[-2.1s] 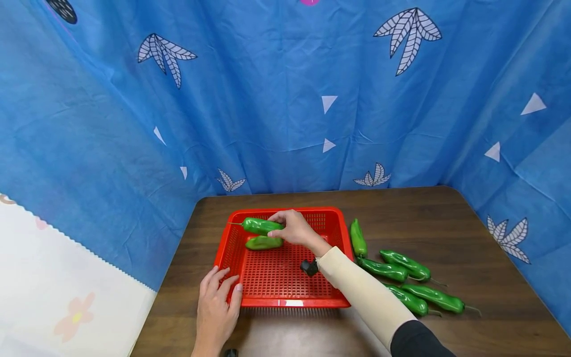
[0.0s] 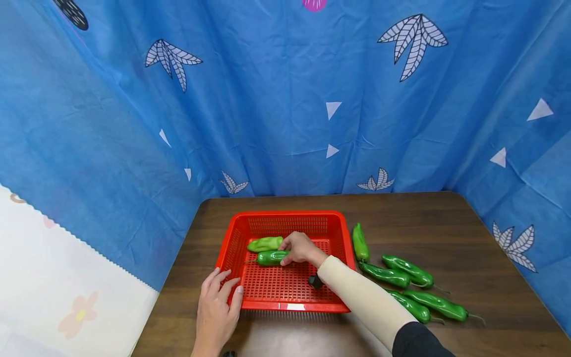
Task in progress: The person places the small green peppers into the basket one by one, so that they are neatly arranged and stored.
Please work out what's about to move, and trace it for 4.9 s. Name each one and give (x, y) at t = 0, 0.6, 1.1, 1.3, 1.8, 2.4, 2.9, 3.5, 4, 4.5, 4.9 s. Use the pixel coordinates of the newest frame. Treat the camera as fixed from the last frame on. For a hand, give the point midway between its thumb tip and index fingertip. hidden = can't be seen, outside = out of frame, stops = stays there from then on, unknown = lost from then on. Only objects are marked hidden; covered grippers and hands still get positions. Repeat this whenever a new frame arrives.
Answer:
right hand: (278, 260) (278, 258) (279, 252) (278, 249) (281, 233) (295, 209) (322, 192) (373, 196) (403, 222) (416, 250) (417, 258)

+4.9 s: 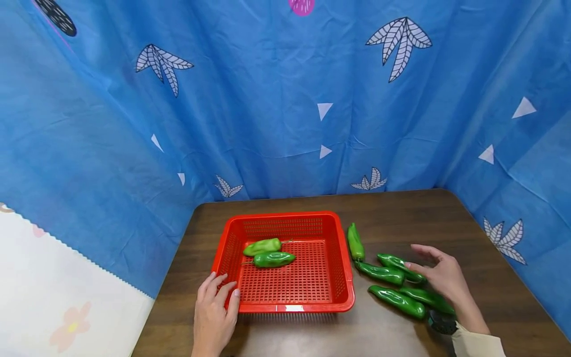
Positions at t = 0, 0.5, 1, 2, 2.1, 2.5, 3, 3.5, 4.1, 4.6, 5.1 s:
plump dark green pepper: (402, 267) (402, 267) (404, 266) (405, 264) (405, 262) (404, 258) (403, 243) (396, 226) (381, 203) (355, 196) (322, 201)
right hand: (410, 257) (412, 265) (413, 270) (415, 269) (415, 268) (414, 264) (415, 249) (411, 232) (396, 208) (368, 199) (333, 203)

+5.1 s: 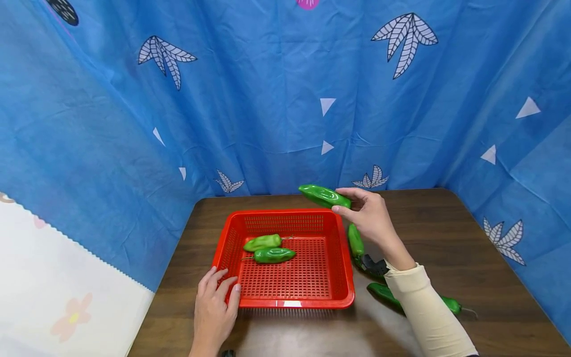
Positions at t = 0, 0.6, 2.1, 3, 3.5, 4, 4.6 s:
plump dark green pepper: (326, 196) (290, 210) (257, 249) (265, 265) stops
right hand: (335, 200) (298, 214) (261, 251) (268, 268) stops

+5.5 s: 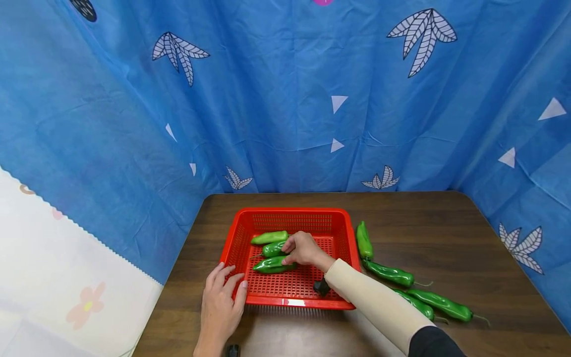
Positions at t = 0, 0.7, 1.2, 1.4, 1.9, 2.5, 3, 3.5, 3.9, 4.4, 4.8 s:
right hand: (281, 260) (276, 246) (276, 229) (280, 220) (303, 192) (346, 175) (379, 178) (415, 196) (435, 210) (444, 229) (454, 249)

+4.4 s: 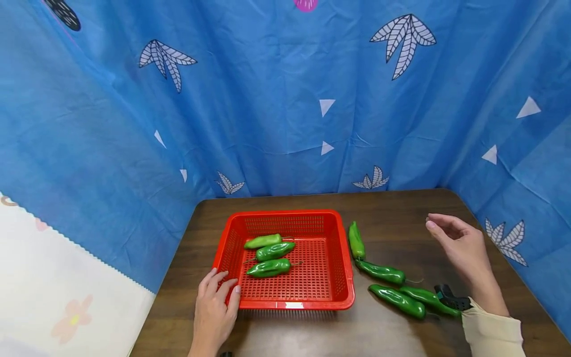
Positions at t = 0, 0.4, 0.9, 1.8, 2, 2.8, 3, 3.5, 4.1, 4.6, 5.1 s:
long slender green pepper: (430, 298) (430, 298) (430, 298) (430, 298) (430, 298) (432, 291) (432, 291) (432, 290) (433, 279) (434, 261) (437, 246)
right hand: (432, 223) (443, 242) (449, 261) (439, 284) (437, 287) (432, 298) (432, 298) (434, 296) (442, 287) (441, 269) (437, 252)

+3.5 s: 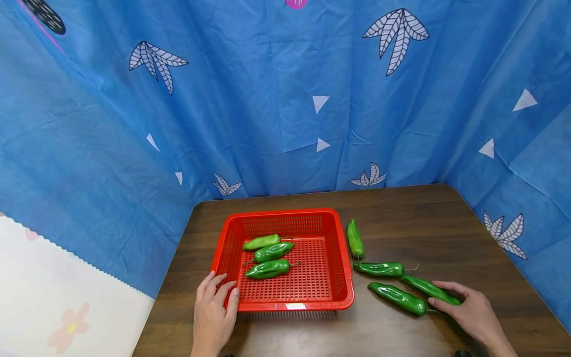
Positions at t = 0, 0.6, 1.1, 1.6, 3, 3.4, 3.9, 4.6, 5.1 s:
long slender green pepper: (432, 291) (438, 281) (436, 262) (431, 246) (403, 206) (392, 198) (365, 191) (320, 195) (295, 204)
right hand: (435, 292) (442, 283) (441, 264) (436, 248) (405, 209) (393, 199) (366, 194) (321, 197) (295, 206)

